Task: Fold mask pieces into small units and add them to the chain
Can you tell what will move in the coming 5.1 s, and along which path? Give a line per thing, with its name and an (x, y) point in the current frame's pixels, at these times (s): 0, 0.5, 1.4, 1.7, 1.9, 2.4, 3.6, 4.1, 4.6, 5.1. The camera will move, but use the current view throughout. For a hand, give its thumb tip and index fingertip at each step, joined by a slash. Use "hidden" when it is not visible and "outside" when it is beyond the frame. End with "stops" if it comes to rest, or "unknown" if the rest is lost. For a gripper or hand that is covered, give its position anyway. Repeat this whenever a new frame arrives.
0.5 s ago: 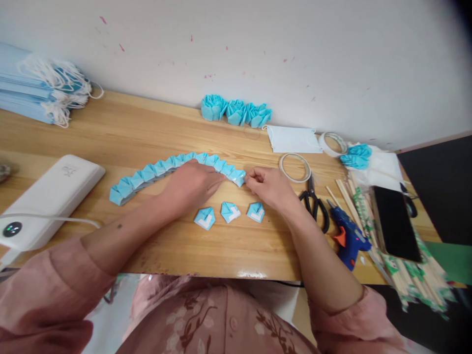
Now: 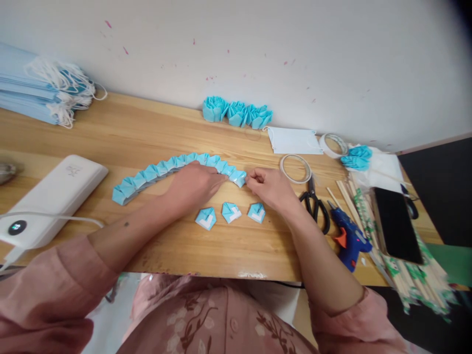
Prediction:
small folded blue and white mask unit: (257, 213) (257, 213) (257, 213) (257, 213) (257, 213) (257, 213) (257, 213) (257, 213) (251, 214) (238, 198)
left hand: (220, 181)/(222, 184) (221, 181)/(222, 185) (218, 179)/(226, 179) (218, 179)/(225, 181) (218, 179)/(225, 181) (217, 180)/(224, 181) (216, 177)/(224, 174) (220, 178)/(227, 165) (232, 188)/(238, 188) (236, 191)/(230, 193)
right hand: (249, 180)/(249, 187) (247, 179)/(247, 186) (247, 179)/(247, 186) (247, 179)/(247, 186) (247, 180)/(247, 186) (255, 171)/(246, 168) (279, 168)/(269, 158) (265, 204)/(259, 204) (261, 205)/(260, 205) (248, 184)/(240, 183)

